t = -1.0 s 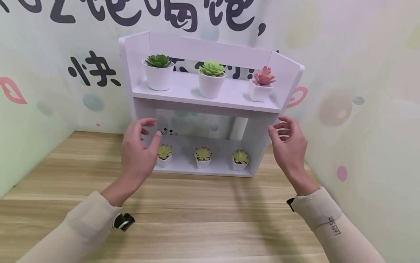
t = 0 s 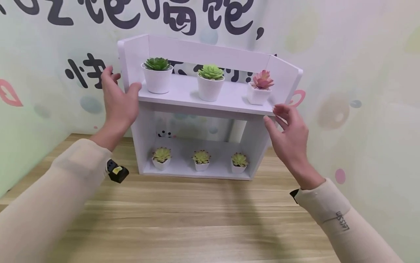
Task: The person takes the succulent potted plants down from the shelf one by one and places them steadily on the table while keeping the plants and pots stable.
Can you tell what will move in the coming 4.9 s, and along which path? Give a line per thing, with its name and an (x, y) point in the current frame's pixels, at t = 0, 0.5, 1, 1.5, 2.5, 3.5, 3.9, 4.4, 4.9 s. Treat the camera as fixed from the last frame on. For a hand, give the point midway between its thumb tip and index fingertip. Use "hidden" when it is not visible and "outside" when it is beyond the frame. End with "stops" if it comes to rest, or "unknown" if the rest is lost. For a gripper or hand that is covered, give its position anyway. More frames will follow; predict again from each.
left hand: (123, 73) (130, 75) (136, 81) stops
right hand: (269, 112) (267, 98) (266, 87) (264, 83) (253, 87) (251, 93) (251, 95) stops

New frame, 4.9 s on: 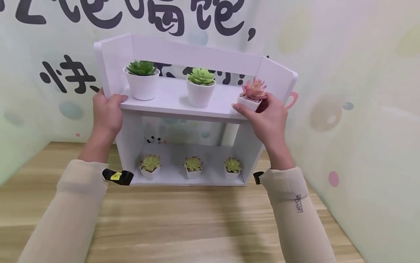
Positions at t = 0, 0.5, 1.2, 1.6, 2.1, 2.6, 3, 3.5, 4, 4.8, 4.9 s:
pink succulent in square white pot: (252, 96) (252, 98) (258, 111) (257, 125) (252, 137) (251, 149) (251, 162) (249, 163) (246, 166) (249, 171) (249, 171)
right hand: (244, 103) (243, 103) (249, 110) (249, 124) (244, 138) (243, 149) (243, 163) (241, 164) (238, 168) (242, 171) (241, 172)

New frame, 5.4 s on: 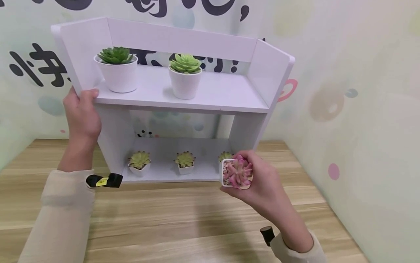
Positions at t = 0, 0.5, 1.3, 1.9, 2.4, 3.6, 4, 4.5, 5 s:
pink succulent in square white pot: (237, 173) (233, 174) (245, 169) (245, 169) (244, 169) (230, 175) (229, 177) stops
right hand: (228, 175) (225, 179) (237, 174) (237, 174) (237, 174) (225, 178) (224, 180) stops

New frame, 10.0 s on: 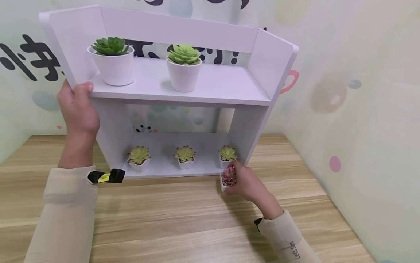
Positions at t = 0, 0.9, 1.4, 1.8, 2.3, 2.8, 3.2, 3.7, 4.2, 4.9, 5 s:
right hand: (225, 181) (226, 174) (232, 162) (227, 153) (232, 116) (221, 93) (207, 80) (195, 67) (180, 60) (178, 65) (178, 65)

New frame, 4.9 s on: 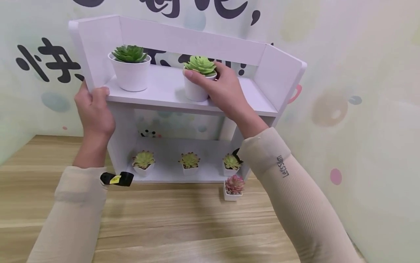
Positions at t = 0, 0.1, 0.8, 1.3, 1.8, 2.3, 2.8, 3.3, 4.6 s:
light green succulent in round white pot: (199, 78) (199, 78) (203, 81) (206, 82) (209, 84) (213, 87) (217, 91) (219, 96) (212, 141)
right hand: (193, 74) (192, 73) (197, 78) (199, 79) (203, 81) (206, 83) (209, 88) (210, 92) (204, 137)

